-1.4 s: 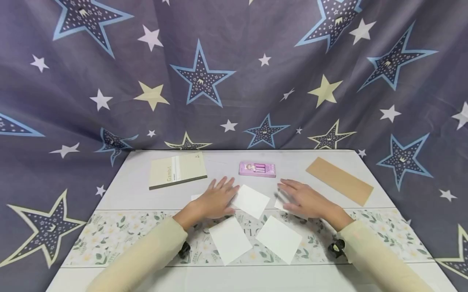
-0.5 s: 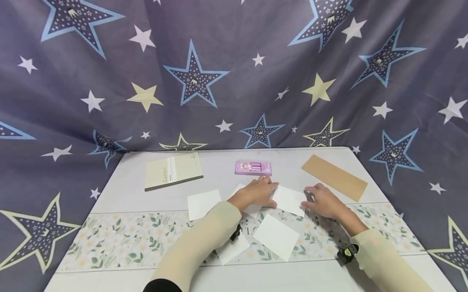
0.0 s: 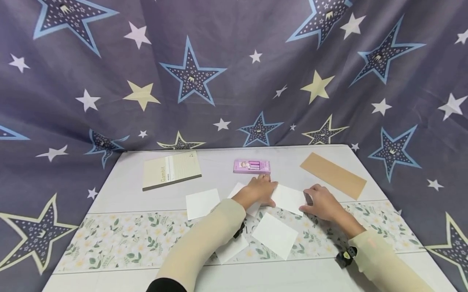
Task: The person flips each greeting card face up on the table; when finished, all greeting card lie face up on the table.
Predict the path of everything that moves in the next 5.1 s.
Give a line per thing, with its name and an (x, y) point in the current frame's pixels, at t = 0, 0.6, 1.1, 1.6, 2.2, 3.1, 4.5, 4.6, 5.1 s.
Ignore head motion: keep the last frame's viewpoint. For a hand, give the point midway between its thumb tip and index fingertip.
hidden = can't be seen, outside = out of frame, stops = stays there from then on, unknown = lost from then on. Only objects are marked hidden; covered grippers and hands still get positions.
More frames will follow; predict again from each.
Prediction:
white greeting card with calligraphy: (289, 199) (288, 198) (290, 196) (290, 188) (291, 185) (289, 187) stops
left hand: (272, 193) (271, 195) (271, 190) (271, 183) (271, 186) (274, 190) (272, 191) (271, 190) (253, 183)
right hand: (297, 198) (297, 198) (298, 195) (301, 192) (300, 181) (295, 184) (292, 185) (292, 184) (280, 185)

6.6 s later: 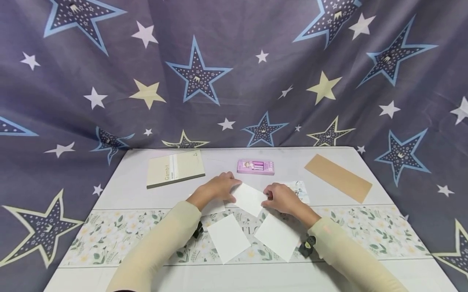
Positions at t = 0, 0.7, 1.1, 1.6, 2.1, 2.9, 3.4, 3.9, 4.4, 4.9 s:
white greeting card with calligraphy: (249, 199) (249, 190) (246, 185) (246, 178) (252, 178) (256, 189) (254, 190) stops
left hand: (235, 191) (235, 180) (233, 182) (234, 176) (239, 179) (242, 188) (242, 190) (241, 191) (237, 190) (219, 186)
right hand: (259, 199) (261, 188) (259, 183) (263, 178) (264, 178) (260, 186) (259, 188) (259, 189) (258, 188) (244, 185)

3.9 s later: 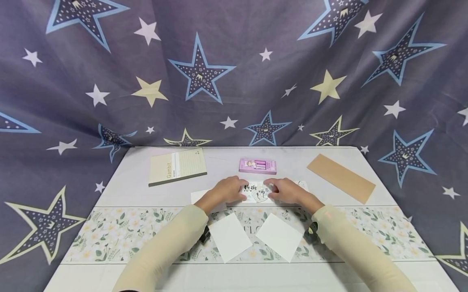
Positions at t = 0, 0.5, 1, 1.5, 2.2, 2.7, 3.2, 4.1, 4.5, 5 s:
white greeting card with calligraphy: (199, 197) (199, 197) (199, 197) (199, 197) (208, 200) (209, 200) (208, 198) (210, 179) (215, 185) (219, 190)
left hand: (243, 190) (239, 189) (221, 185) (196, 192) (190, 200) (190, 200) (191, 195) (193, 181) (197, 181) (207, 187)
right hand: (261, 189) (260, 188) (246, 184) (225, 189) (216, 194) (217, 194) (218, 191) (224, 179) (225, 183) (225, 183)

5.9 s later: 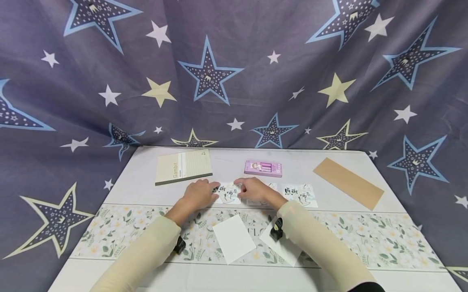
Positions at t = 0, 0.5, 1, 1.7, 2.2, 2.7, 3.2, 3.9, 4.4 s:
white greeting card with calligraphy: (280, 247) (280, 247) (280, 247) (280, 247) (280, 247) (287, 237) (287, 232) (295, 213) (305, 209)
left hand: (215, 189) (215, 189) (232, 193) (266, 222) (268, 225) (269, 226) (267, 222) (273, 210) (280, 209)
right hand: (231, 188) (231, 188) (244, 184) (281, 204) (290, 226) (291, 231) (292, 232) (302, 223) (312, 210)

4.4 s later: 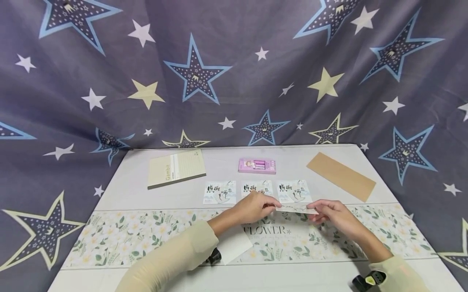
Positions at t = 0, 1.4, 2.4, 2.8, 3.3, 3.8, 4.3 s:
white greeting card with calligraphy: (296, 209) (301, 220) stops
left hand: (274, 207) (285, 221) (271, 214) (248, 207) (229, 214) (224, 224) (223, 224)
right hand: (306, 206) (304, 214) (293, 209) (273, 209) (248, 223) (240, 230) (240, 233)

